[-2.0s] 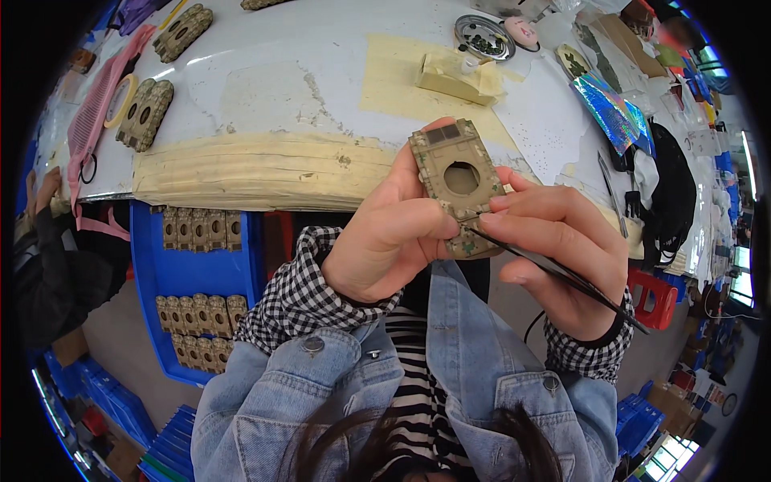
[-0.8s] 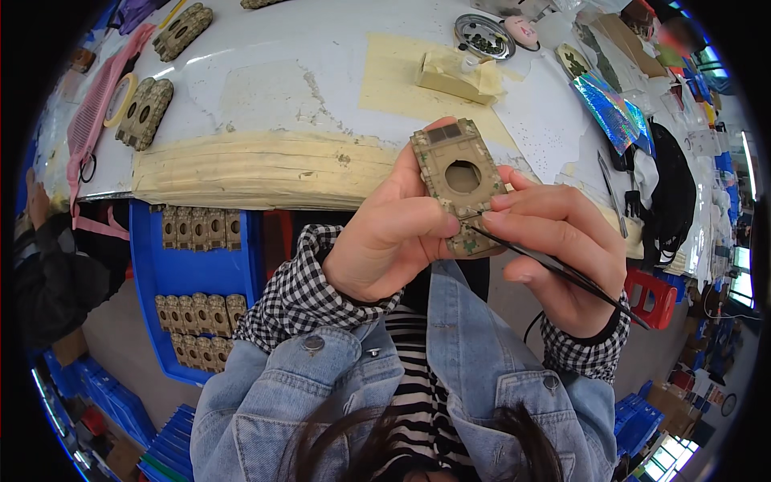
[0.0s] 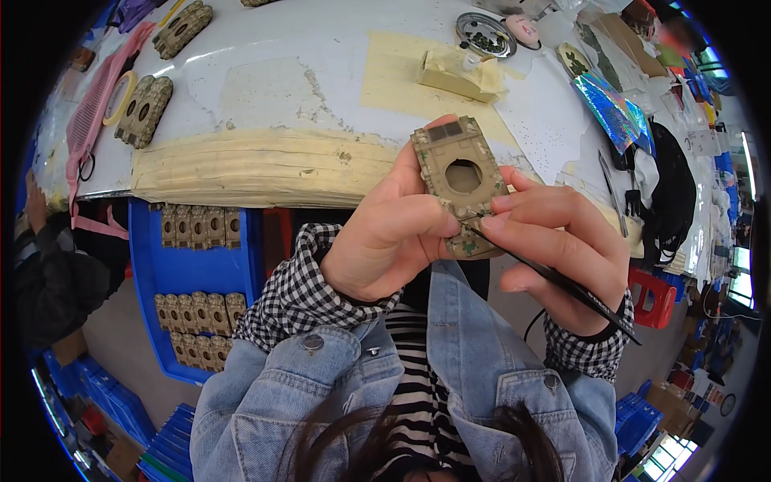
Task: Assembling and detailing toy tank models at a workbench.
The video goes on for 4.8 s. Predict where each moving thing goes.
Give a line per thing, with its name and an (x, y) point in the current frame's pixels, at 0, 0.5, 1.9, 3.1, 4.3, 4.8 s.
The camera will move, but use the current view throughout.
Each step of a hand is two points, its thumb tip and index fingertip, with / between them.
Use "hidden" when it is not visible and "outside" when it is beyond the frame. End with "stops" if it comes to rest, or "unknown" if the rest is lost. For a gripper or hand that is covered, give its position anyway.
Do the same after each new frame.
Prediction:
camouflage toy tank hull: (460, 187) (461, 188) (420, 170) (438, 200) (436, 203) (425, 188)
black tweezers: (557, 278) (555, 282) (550, 182) (559, 186) (538, 235) (547, 202)
left hand: (453, 218)/(473, 135) (448, 218)/(470, 135) (414, 170)/(424, 163) (440, 207)/(446, 209) (436, 205)/(439, 209) (429, 182)/(444, 186)
right hand: (499, 298)/(494, 228) (503, 308)/(490, 235) (525, 182)/(497, 152) (506, 192)/(489, 173) (487, 253)/(472, 201) (525, 212)/(501, 168)

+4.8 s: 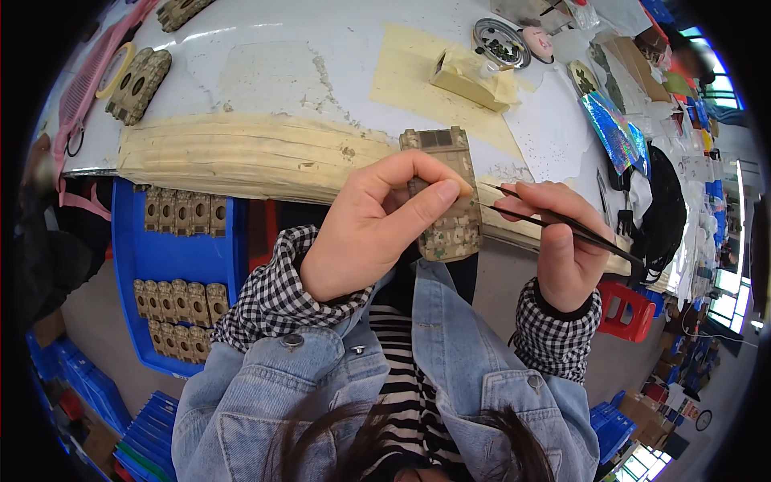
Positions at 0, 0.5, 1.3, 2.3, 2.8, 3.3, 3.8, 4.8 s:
camouflage toy tank hull: (442, 195) (446, 199) (459, 214) (445, 175) (438, 168) (387, 79) (405, 106) (423, 139)
black tweezers: (564, 224) (563, 224) (565, 266) (556, 217) (547, 214) (563, 226) (548, 213) (528, 209)
left hand: (448, 190)/(460, 194) (455, 201)/(456, 201) (461, 228)/(460, 226) (449, 176)/(454, 169) (452, 177)/(451, 164) (424, 129)/(418, 115) (432, 153)/(436, 118) (402, 133)/(376, 76)
right hand: (544, 232)/(521, 185) (525, 231)/(510, 186) (512, 280)/(497, 239) (536, 217)/(527, 183) (492, 205)/(510, 188) (512, 206)/(533, 197) (493, 195)/(519, 190) (446, 218)/(504, 191)

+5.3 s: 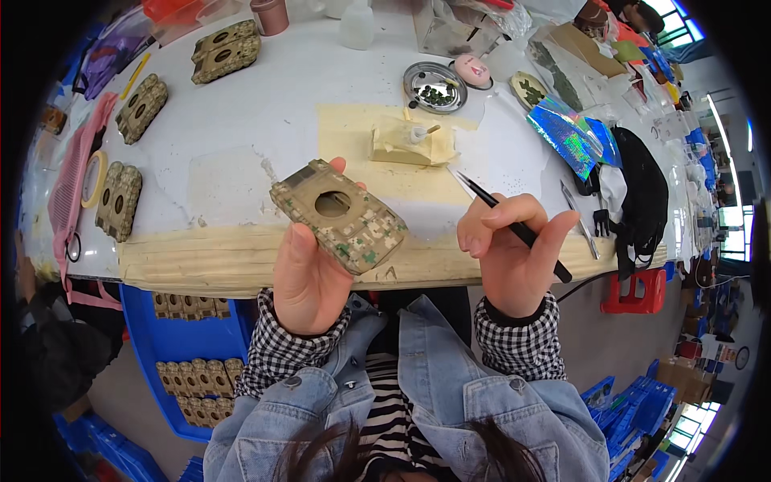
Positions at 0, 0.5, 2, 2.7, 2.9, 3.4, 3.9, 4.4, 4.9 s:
camouflage toy tank hull: (339, 214) (347, 213) (371, 201) (371, 201) (371, 201) (399, 250) (460, 257) stops
black tweezers: (513, 223) (509, 214) (480, 209) (508, 178) (485, 166) (583, 219) (574, 214) stops
thin glue applicator needle: (430, 130) (430, 130) (407, 194) (446, 134) (434, 131) (428, 136) stops
left hand: (290, 224)/(323, 165) (303, 217)/(335, 163) (316, 192)/(358, 157) (316, 195)/(358, 158) (314, 195)/(355, 157) (348, 240)/(397, 183) (450, 254)/(456, 201) stops
right hand: (585, 220)/(484, 223) (548, 199)/(476, 181) (425, 192)/(428, 181) (461, 138)/(472, 132) (451, 132)/(462, 120) (561, 203)/(566, 179) (552, 204)/(543, 195) stops

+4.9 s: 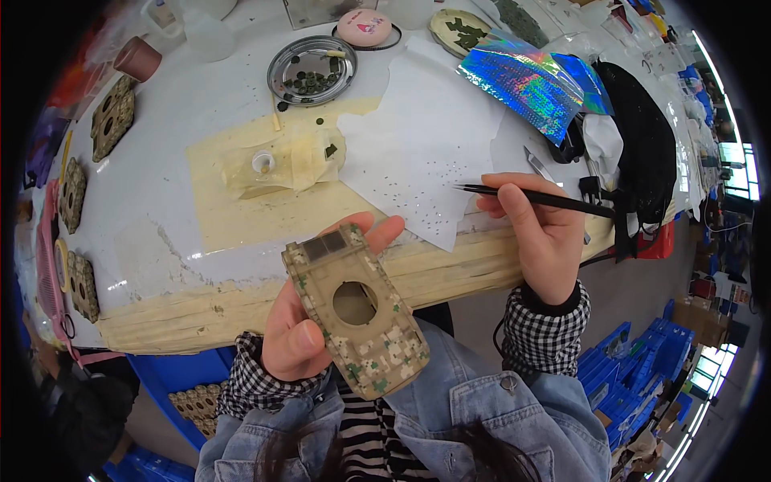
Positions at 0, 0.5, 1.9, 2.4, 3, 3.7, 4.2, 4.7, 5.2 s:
camouflage toy tank hull: (355, 310) (356, 311) hidden (356, 312) (356, 308) (360, 265) stops
black tweezers: (536, 198) (536, 192) (533, 191) (534, 191) (541, 193) (506, 348) (503, 344) stops
right hand: (502, 192)/(492, 179) (497, 185)/(486, 172) (494, 183)/(482, 171) (496, 182)/(484, 172) (510, 187)/(493, 176) (433, 350)/(412, 328) (419, 337)/(403, 320) (412, 337)/(399, 317) (413, 340)/(402, 319)

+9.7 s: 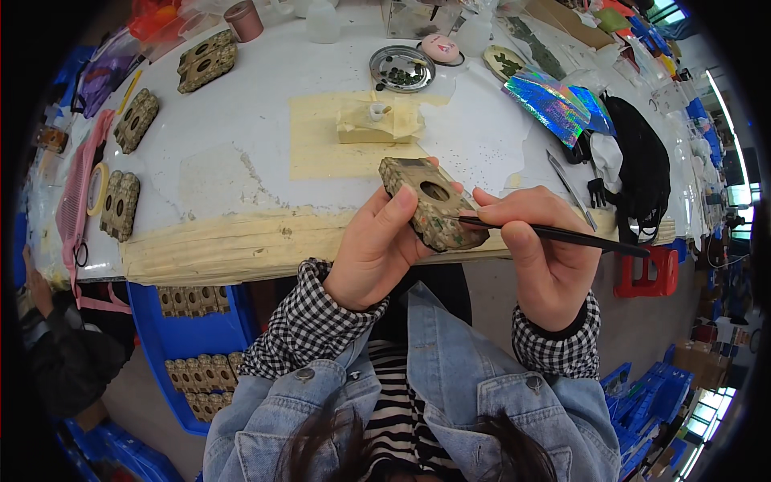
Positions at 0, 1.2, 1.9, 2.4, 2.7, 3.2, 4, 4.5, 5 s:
black tweezers: (552, 234) (552, 234) (551, 239) (551, 239) (551, 238) (550, 235) (551, 215) (549, 212) (555, 234)
right hand: (497, 227)/(489, 211) (499, 228)/(489, 212) (497, 231)/(488, 213) (497, 234)/(490, 214) (500, 230)/(489, 215) (499, 229)/(487, 213) (499, 215)/(484, 207) (497, 212)/(483, 207) (492, 240)/(484, 227)

